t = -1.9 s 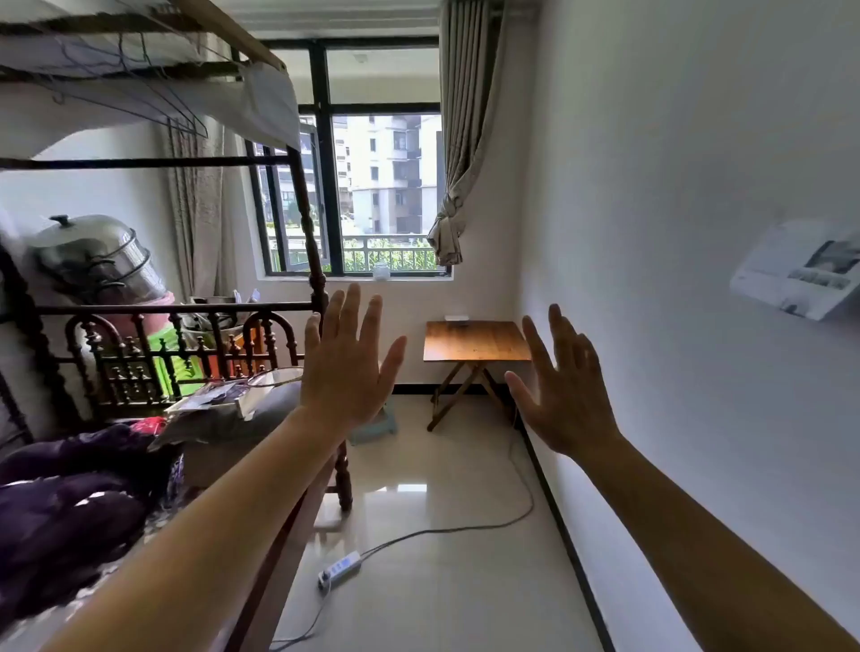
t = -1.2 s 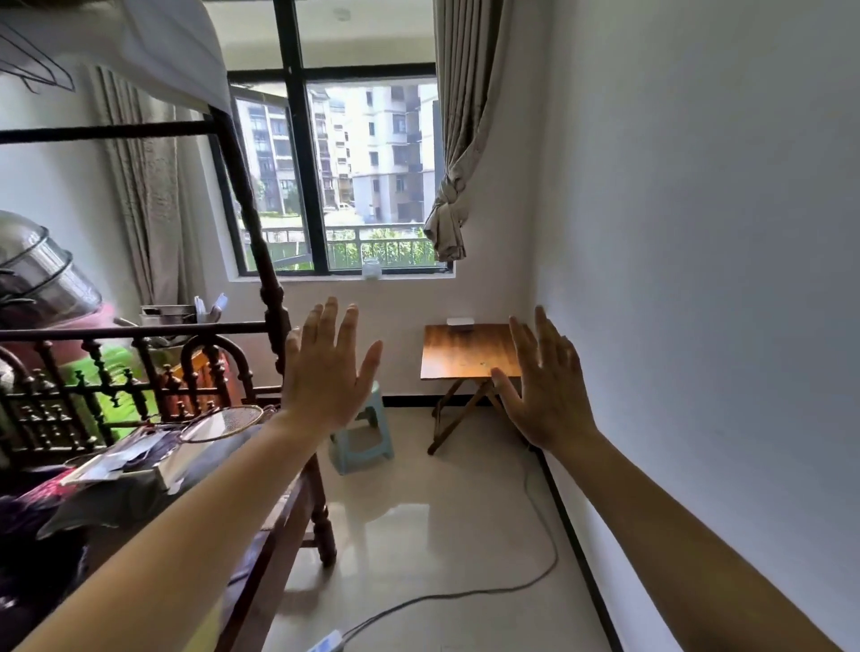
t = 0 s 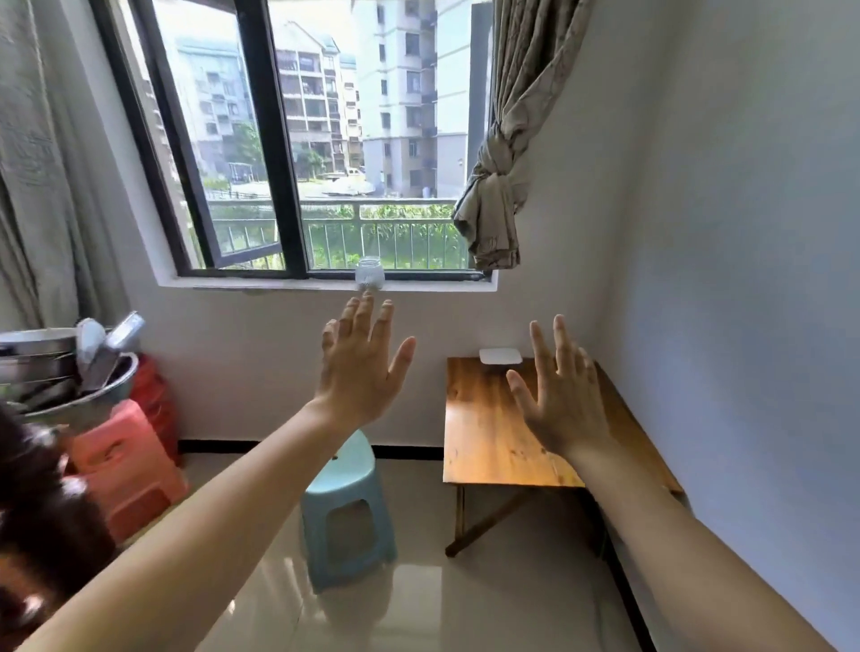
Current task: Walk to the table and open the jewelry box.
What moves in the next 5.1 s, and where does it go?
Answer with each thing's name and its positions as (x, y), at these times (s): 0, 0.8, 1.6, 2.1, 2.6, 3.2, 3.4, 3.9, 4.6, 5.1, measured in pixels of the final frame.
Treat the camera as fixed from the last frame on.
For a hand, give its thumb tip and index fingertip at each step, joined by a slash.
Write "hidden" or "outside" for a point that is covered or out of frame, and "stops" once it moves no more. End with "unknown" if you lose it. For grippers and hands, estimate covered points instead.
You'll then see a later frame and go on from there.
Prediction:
clear jewelry box with white lid: (500, 359) (500, 359) (500, 359) (500, 359) (500, 359) (509, 365) (500, 371) (476, 387) (478, 383) (483, 381)
left hand: (410, 339)/(387, 303) (416, 273)/(407, 260) (489, 308)/(487, 303) (511, 341)/(512, 340) (494, 354)/(489, 346) (497, 359)/(500, 355) (489, 363)/(495, 360) (467, 376)/(480, 378) (468, 375)/(482, 369) (486, 367)/(490, 364)
right hand: (512, 372)/(536, 322) (473, 298)/(488, 274) (527, 320)/(548, 312) (536, 348)/(557, 347) (516, 365)/(531, 367) (518, 368)/(530, 370) (507, 375)/(521, 381) (479, 396)/(494, 405) stops

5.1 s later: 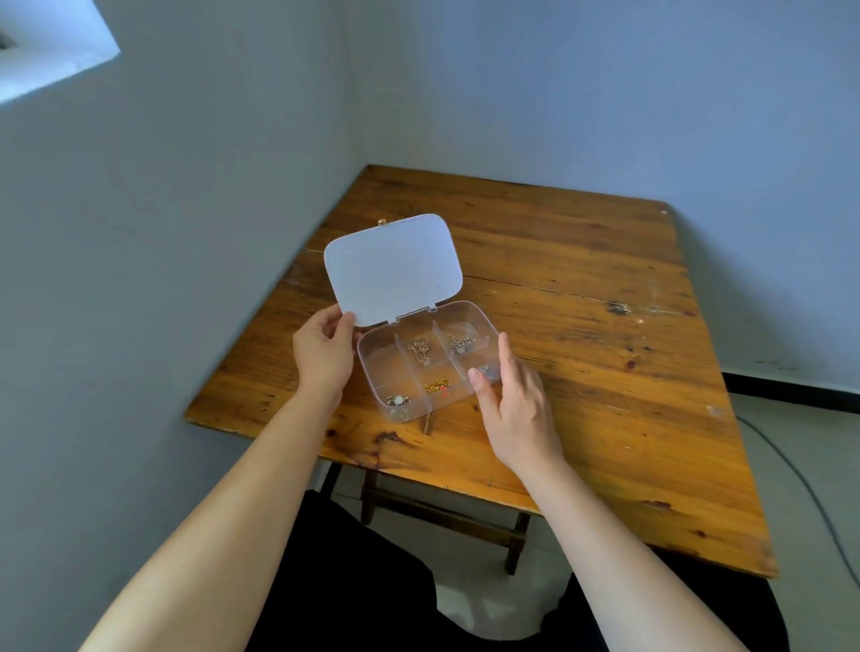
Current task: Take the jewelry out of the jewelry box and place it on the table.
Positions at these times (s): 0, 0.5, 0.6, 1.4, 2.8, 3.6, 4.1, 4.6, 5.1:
thin rose-silver chain necklace: (419, 351) (419, 351) (419, 351) hidden (603, 364) stops
silver chain with small white charm: (462, 345) (462, 345) (462, 345) hidden (634, 366) stops
left hand: (348, 313)/(347, 299) (349, 312)/(330, 300) (371, 311)/(362, 297) (405, 339)/(409, 338) (590, 347)/(592, 352) (411, 350)/(422, 342) (411, 414)/(415, 404) (409, 417)/(408, 413) (414, 417)/(407, 402)
right hand: (477, 372)/(505, 330) (476, 368)/(503, 331) (479, 357)/(499, 326) (463, 333)/(477, 330) (644, 353)/(634, 360) (513, 336)/(490, 322) (462, 397)/(427, 371) (456, 395)/(443, 395) (445, 404)/(443, 389)

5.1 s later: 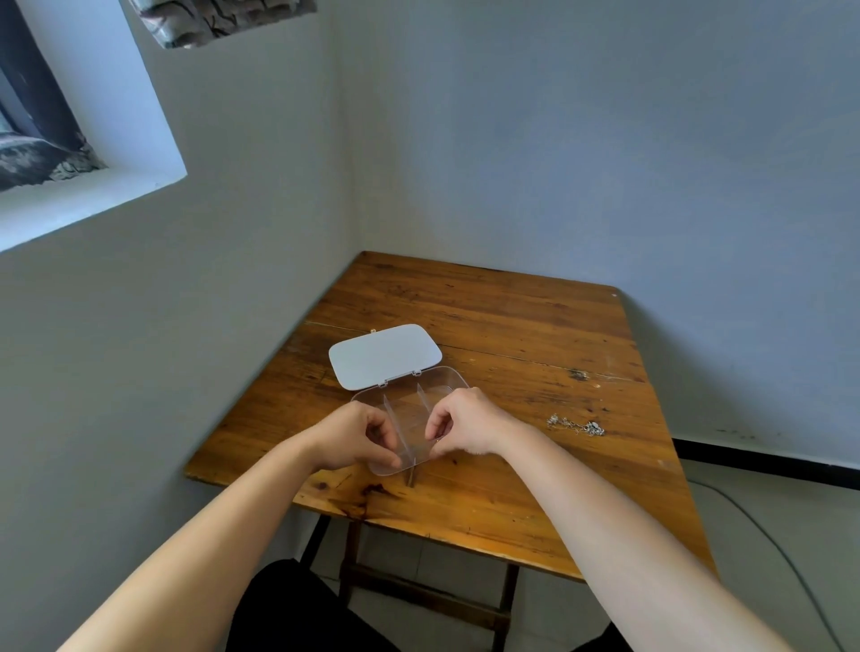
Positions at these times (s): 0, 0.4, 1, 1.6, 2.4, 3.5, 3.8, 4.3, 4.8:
silver necklace with round white pendant: hidden hidden (439, 362) (557, 425) (536, 475) stops
gold necklace with red pendant: hidden hidden (497, 352) (632, 424) (594, 487) stops
short silver-blue bracelet: (466, 429) (466, 429) (466, 429) hidden hidden hidden hidden (497, 398) (614, 412)
left hand: (400, 467)/(394, 452) (401, 451)/(397, 443) (439, 361)/(430, 352) (565, 409)/(560, 404) (486, 413)/(500, 408) (415, 417)/(420, 408) (414, 419)/(419, 410) (418, 418)/(424, 408) (524, 439)/(534, 421)
right hand: (427, 456)/(426, 442) (430, 433)/(430, 428) (528, 315)/(533, 296) (668, 382)/(674, 360) (598, 427)/(582, 418) (466, 435)/(462, 438) (467, 441)/(461, 437) (493, 382)/(491, 377) (622, 395)/(611, 392)

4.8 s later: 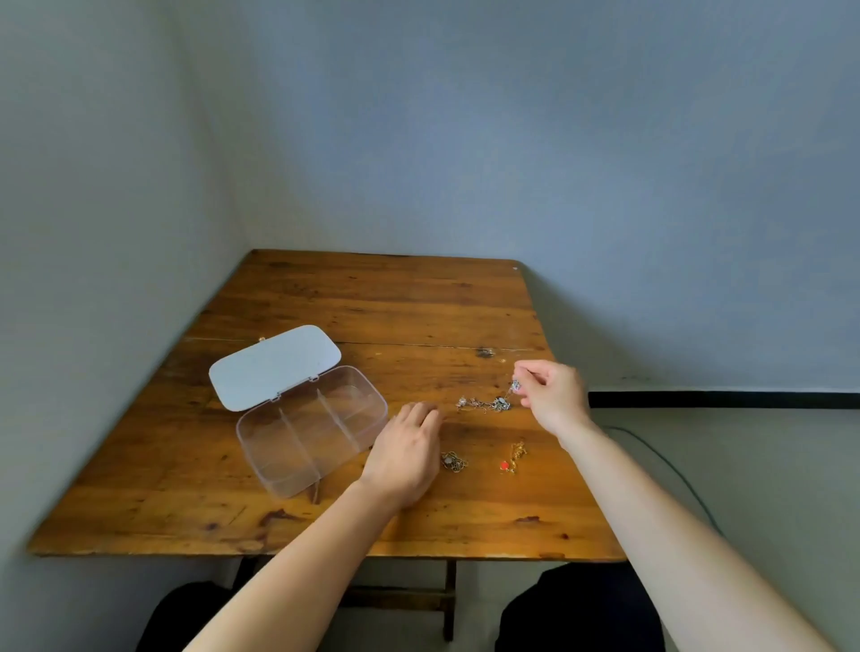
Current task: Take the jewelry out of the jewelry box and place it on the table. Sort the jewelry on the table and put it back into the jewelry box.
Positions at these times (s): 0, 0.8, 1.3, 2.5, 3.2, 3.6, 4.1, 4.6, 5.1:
silver necklace with round white pendant: (451, 462) (451, 462) (456, 452) (308, 389) (306, 420) stops
gold necklace with red pendant: (512, 458) (512, 458) hidden (386, 365) (321, 354) (328, 365) (329, 363) (338, 382) (347, 401)
short silver-blue bracelet: (515, 387) (541, 418) stops
left hand: (431, 430)/(441, 409) (464, 466)/(449, 447) (455, 448)/(447, 445) (294, 362)/(296, 364) (288, 407)/(290, 390) (281, 404)/(287, 389) (279, 405)/(285, 390) (281, 406)/(287, 390) (297, 396)/(301, 384)
right hand: (520, 369)/(509, 368) (506, 454)/(524, 428) (511, 454)/(516, 451) (404, 312)/(402, 306) (327, 299)/(323, 295) (336, 365)/(339, 363) (336, 366)/(333, 349) (342, 378)/(340, 377) (404, 374)/(392, 371)

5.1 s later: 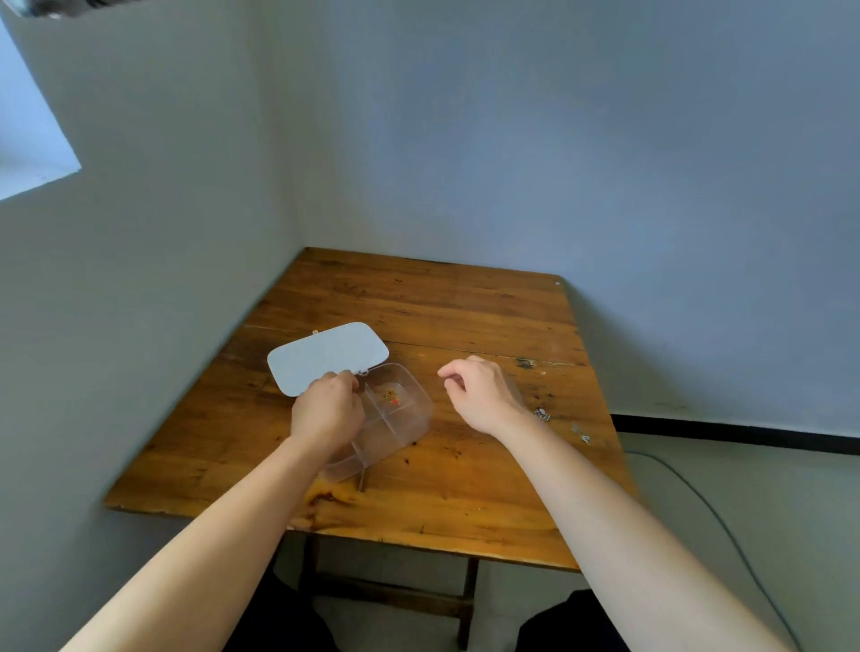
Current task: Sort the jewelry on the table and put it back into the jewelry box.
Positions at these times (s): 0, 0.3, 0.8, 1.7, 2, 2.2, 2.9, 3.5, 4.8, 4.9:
thin rose-silver chain necklace: (511, 411) (511, 411) (511, 411) (420, 380) (377, 366) (365, 366) (351, 366) (345, 386) (373, 444) (373, 444)
silver chain with small white charm: (542, 414) (542, 414) (543, 422) (492, 374) (471, 355) (439, 337) (398, 419) (404, 425) stops
left hand: (349, 388)/(352, 377) (457, 409)/(460, 389) (511, 420)/(502, 388) (444, 378)/(444, 373) (376, 338)/(375, 325) (352, 334)/(349, 318) (331, 326)/(328, 313) (328, 356)/(325, 345) (472, 430)/(476, 406) (494, 442)/(495, 413)
right hand: (451, 376)/(439, 372) (536, 410)/(531, 395) (537, 422)/(544, 412) (523, 391)/(518, 378) (475, 355)/(470, 339) (446, 334)/(440, 318) (408, 413)/(387, 400) (374, 378)/(368, 375) (535, 426)/(547, 403) (560, 426)/(580, 410)

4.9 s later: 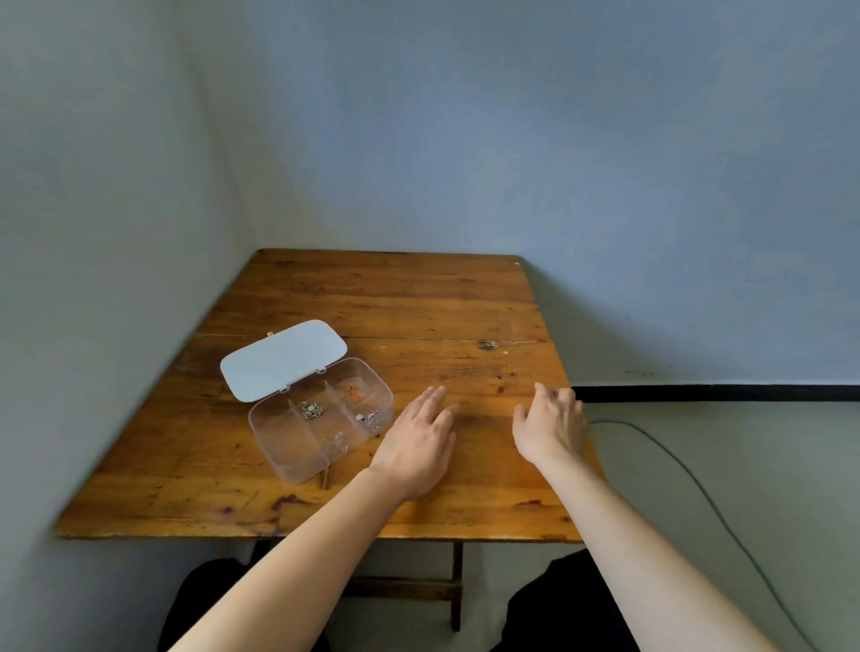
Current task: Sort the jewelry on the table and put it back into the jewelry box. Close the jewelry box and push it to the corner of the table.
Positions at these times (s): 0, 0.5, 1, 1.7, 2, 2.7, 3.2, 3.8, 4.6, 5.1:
clear jewelry box with white lid: (309, 397) (309, 397) (309, 397) (309, 397) (309, 397) (314, 394) (307, 393) (322, 413) (327, 405) (250, 356)
short silver-blue bracelet: hidden hidden (517, 300) (475, 322) stops
left hand: (455, 425)/(455, 397) (461, 431)/(456, 409) (451, 371)/(444, 356) (448, 371)/(439, 362) (440, 371)/(440, 357) (261, 373)/(231, 356) (226, 358)/(196, 359) (251, 414)/(253, 398) (317, 435)/(309, 386) (266, 376)/(225, 358)
right hand: (521, 402)/(540, 386) (528, 405)/(518, 406) (525, 285)/(519, 289) (503, 320)/(496, 321) (509, 322)/(498, 315) (386, 384)/(387, 382) (338, 447)/(380, 368) (338, 445)/(381, 381) (342, 440)/(384, 380) (347, 439)/(370, 401)

